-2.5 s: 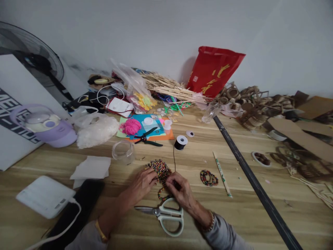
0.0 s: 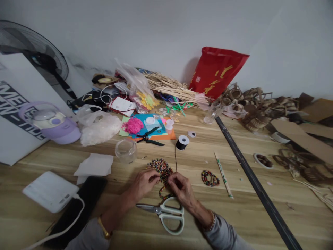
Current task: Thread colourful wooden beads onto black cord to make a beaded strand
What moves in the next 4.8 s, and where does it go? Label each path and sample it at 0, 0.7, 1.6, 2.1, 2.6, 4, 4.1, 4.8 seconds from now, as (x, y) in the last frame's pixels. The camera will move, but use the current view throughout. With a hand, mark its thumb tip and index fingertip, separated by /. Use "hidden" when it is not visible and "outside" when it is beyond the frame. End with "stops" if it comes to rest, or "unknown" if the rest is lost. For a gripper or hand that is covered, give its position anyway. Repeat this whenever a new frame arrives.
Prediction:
left hand: (158, 178)/(160, 180) (161, 181)/(163, 181) (160, 183)/(162, 183) (161, 183)/(163, 183) (161, 183)/(163, 184) (161, 184)/(162, 185) stops

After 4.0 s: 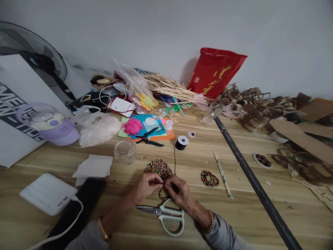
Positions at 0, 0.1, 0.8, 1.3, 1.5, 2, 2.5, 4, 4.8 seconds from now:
left hand: (161, 185)/(162, 185) (161, 185)/(162, 185) (163, 186)/(162, 188) (164, 185)/(162, 188) (163, 184)/(161, 186) (157, 179)/(158, 183) (158, 182)/(159, 185) (160, 182)/(162, 182) (161, 184)/(162, 184)

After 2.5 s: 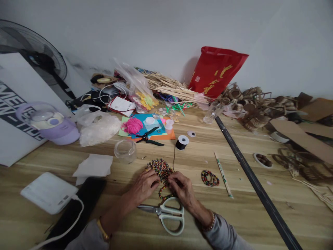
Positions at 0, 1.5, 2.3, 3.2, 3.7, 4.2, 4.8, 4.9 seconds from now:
right hand: (169, 180)/(168, 182) (168, 182)/(168, 186) (168, 184)/(167, 187) (166, 185)/(166, 189) (165, 187)/(165, 187) (167, 188)/(167, 186) (167, 185)/(167, 187) (168, 183)/(167, 187)

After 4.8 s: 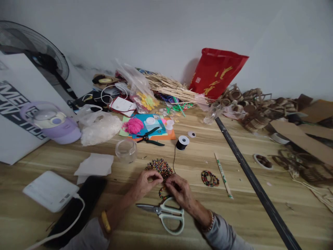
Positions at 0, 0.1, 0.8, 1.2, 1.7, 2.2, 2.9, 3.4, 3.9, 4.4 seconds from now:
right hand: (167, 184)/(167, 187) (168, 183)/(167, 187) (169, 181)/(169, 184) (170, 178)/(170, 181) (171, 178)/(171, 181) (168, 182)/(169, 186) (167, 184)/(167, 187) stops

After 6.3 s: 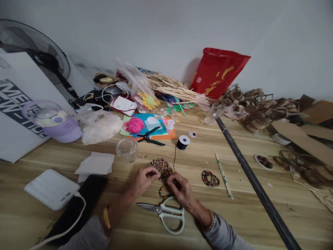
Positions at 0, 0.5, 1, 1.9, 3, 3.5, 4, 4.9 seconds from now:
left hand: (159, 175)/(159, 177) (159, 179)/(161, 182) (160, 180)/(162, 181) (162, 182)/(163, 182) (162, 183)/(164, 184) stops

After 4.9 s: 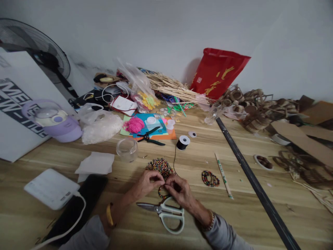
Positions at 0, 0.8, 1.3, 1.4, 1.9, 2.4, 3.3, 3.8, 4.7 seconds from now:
left hand: (164, 182)/(163, 185) (163, 181)/(163, 184) (162, 181)/(163, 184) (161, 180)/(163, 181) (162, 181)/(163, 181) (163, 181)/(164, 181) (165, 184)/(164, 184) (164, 182)/(162, 184) (166, 181)/(170, 179)
right hand: (165, 186)/(166, 187) (170, 180)/(169, 183) (169, 180)/(169, 183) (169, 180)/(169, 183) (167, 183)/(167, 186) (167, 183)/(167, 186) (166, 184)/(166, 187) (165, 186)/(166, 185) (169, 180)/(169, 182)

